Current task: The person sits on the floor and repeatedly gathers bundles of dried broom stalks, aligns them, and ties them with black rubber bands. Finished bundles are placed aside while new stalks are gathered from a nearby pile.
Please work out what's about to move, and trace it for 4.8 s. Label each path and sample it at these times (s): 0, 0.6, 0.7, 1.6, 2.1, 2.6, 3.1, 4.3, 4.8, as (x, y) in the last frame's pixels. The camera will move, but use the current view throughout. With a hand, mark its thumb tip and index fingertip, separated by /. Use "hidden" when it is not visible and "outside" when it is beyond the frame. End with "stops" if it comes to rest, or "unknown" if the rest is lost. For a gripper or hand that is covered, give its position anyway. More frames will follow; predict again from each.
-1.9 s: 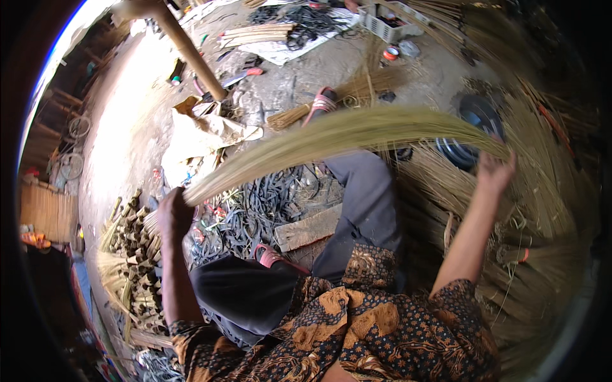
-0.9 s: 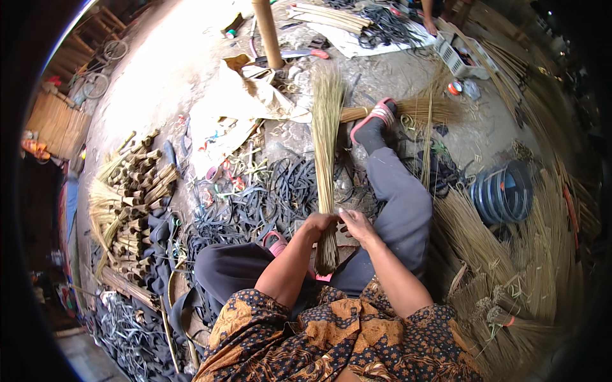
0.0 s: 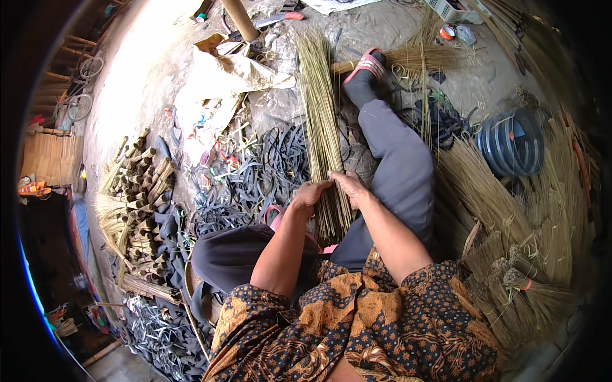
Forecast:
green broom stalk bundle: (321, 134) (320, 136) (318, 136) (312, 131) (297, 93) (380, 104) (315, 113) (353, 108) (371, 105)
thin green broom stalk bunch: hidden hidden hidden (468, 89) (438, 107) (431, 111) stops
left hand: (330, 182)/(332, 184) (328, 181)/(331, 186) (328, 182)/(330, 187) (326, 180)/(320, 187) (321, 162)/(316, 169) (367, 201)/(356, 194) (340, 177)/(338, 162) (360, 175)/(360, 165) (366, 183)/(363, 177)
right hand: (329, 172)/(336, 175) (327, 176)/(336, 176) (328, 176)/(340, 175) (447, 114)/(449, 125) (430, 191)/(434, 189) (375, 92)/(347, 78) (299, 161)/(296, 157) (324, 148)/(318, 143) (338, 155)/(337, 152)

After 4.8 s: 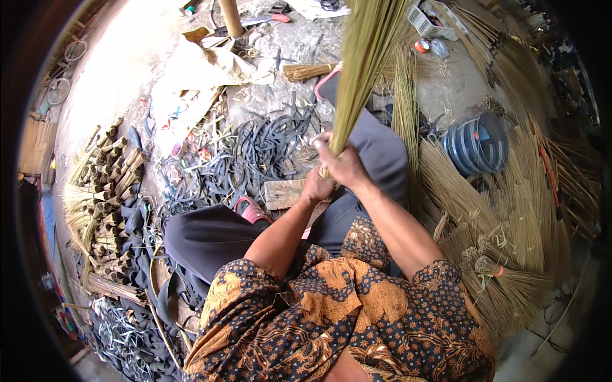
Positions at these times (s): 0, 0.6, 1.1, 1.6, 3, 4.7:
green broom stalk bundle: (350, 100) (358, 84) (377, 49) (249, 68) (274, 61) (319, 90)
black rubber strip: hidden hidden hidden hidden (283, 156) (265, 134)
left hand: (340, 176)/(336, 170) (350, 170)/(340, 167) (326, 170)/(315, 157) (242, 126)/(233, 123) (245, 127)/(230, 127) (278, 150)/(272, 150)
right hand: (318, 142)/(317, 140) (331, 107)/(318, 108) (316, 108)/(311, 108) (297, 126)/(295, 131) (284, 155)/(284, 154) (267, 132)/(272, 123)

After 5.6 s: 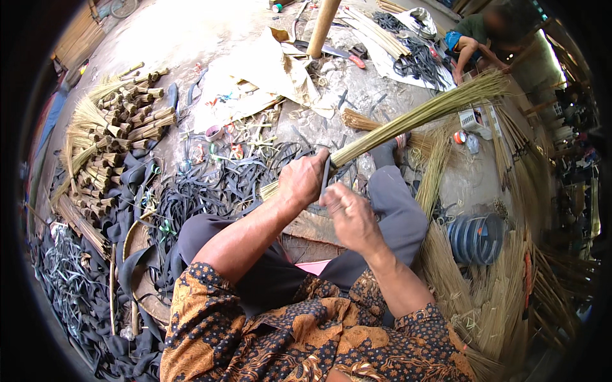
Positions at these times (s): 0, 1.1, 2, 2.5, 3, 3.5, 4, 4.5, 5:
green broom stalk bundle: (387, 132) (413, 156) (403, 135) (445, 173) (416, 168) (392, 130) (378, 109) (380, 105) (360, 118)
black rubber strip: (326, 174) (326, 181) (346, 179) (359, 206) (349, 183) (352, 168) (346, 152) (356, 150) (364, 203)
left hand: (325, 168)/(319, 162) (325, 196)/(320, 185) (340, 175)/(322, 175) (374, 210)/(366, 217) (348, 195)/(336, 184) (359, 171)/(349, 174) (351, 155)/(346, 156) (361, 156)/(356, 143) (384, 144)/(376, 149)
right hand: (332, 196)/(328, 202) (335, 175)/(333, 186) (357, 210)/(355, 217) (374, 196)/(370, 192) (363, 183)/(368, 174) (360, 187)/(365, 187) (353, 170)/(364, 164) (356, 182)/(366, 161) (340, 239)/(337, 241)

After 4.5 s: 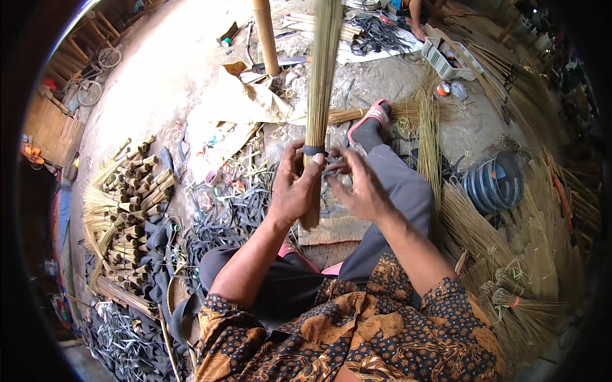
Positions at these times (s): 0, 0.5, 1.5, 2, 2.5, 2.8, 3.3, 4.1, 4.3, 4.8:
green broom stalk bundle: (318, 100) (296, 123) (291, 155) (193, 147) (74, 213) hidden hidden hidden hidden hidden
thin green broom stalk bunch: (429, 148) (429, 148) (429, 148) (429, 148) (429, 148) (429, 148) (449, 153) (439, 165) (435, 168) (440, 198)
black rubber strip: (315, 151) (331, 199) hidden hidden hidden hidden hidden hidden hidden hidden
left hand: (319, 155)/(314, 144) (325, 138)/(325, 144) (327, 204)/(323, 212) (254, 185)/(251, 182) (101, 196)/(106, 191) (177, 177)/(179, 175) (188, 194)/(190, 197) (197, 188)/(200, 193) (201, 183)/(202, 187) (278, 151)/(274, 156)
right hand: (327, 180)/(330, 157) (327, 238)/(328, 241) (401, 203)/(399, 201) (407, 199)/(404, 197) (448, 197)/(447, 196) (428, 207)/(444, 212) (402, 192)/(427, 195) (429, 198)/(439, 195) (423, 200)/(438, 194) (507, 273)/(511, 271)

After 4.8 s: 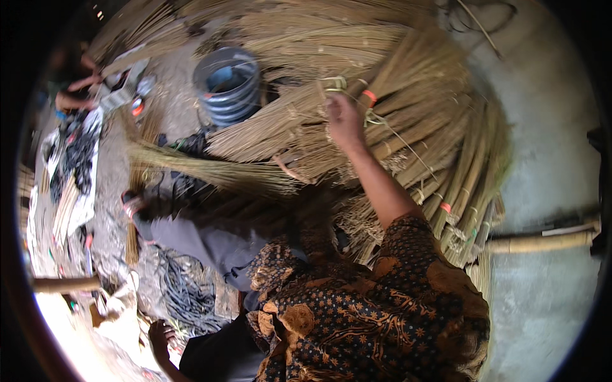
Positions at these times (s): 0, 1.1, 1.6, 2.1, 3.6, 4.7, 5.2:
green-brown broom stalk bundle: (459, 172) (452, 136) (112, 245) (99, 310) (141, 288) (112, 315) (103, 310)
orange plastic tie: (446, 207) (419, 145) (304, 224) (180, 299) (148, 298) hidden hidden
left hand: (157, 320)/(162, 321) (146, 306)/(150, 308) (109, 255)/(115, 215) (108, 292)/(110, 279) (201, 303)/(192, 306) (182, 315)/(180, 319) (185, 314)/(181, 316)
right hand: (327, 110)/(329, 100) (418, 133)/(421, 135) (219, 258)/(211, 237) (177, 312)/(165, 296) (165, 262)/(154, 258) (198, 172)/(197, 172) (185, 298)/(169, 275)

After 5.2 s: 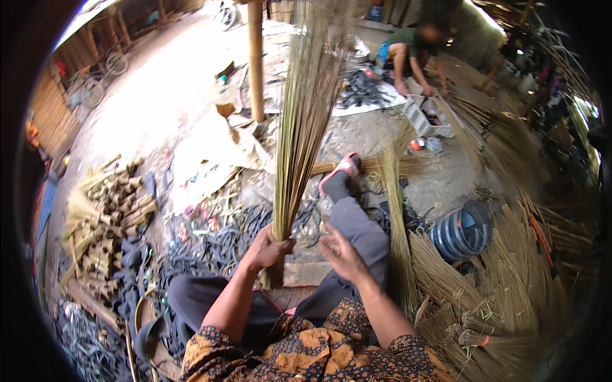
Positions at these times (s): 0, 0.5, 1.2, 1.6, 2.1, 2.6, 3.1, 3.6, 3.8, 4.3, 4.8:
green-brown broom stalk bundle: (296, 153) (399, 182) (295, 179) (299, 219) (302, 225) (301, 224) (292, 221) (285, 196) (288, 188) (361, 196) (299, 197)
thin green-brown broom stalk bunch: hidden hidden hidden hidden hidden hidden (320, 226) (414, 226) (405, 236) stops
left hand: (294, 242)/(290, 237) (263, 239)/(263, 224) (294, 238)/(290, 239) (304, 261)/(302, 266) (304, 262)/(305, 263) (299, 261)/(300, 265) (296, 257)/(291, 263) (294, 237)/(290, 241) (299, 236)/(294, 241) (334, 261)/(330, 247) (316, 249)/(317, 237)
right hand: (319, 246)/(327, 225) (440, 180)/(427, 167) (350, 230)/(343, 232) (294, 253)/(294, 259) (301, 252)/(300, 254) (300, 256)/(303, 258) (307, 241)/(310, 248) (404, 251)/(415, 249) (398, 264)/(420, 257) (340, 188)/(333, 184) (294, 229)/(290, 223)

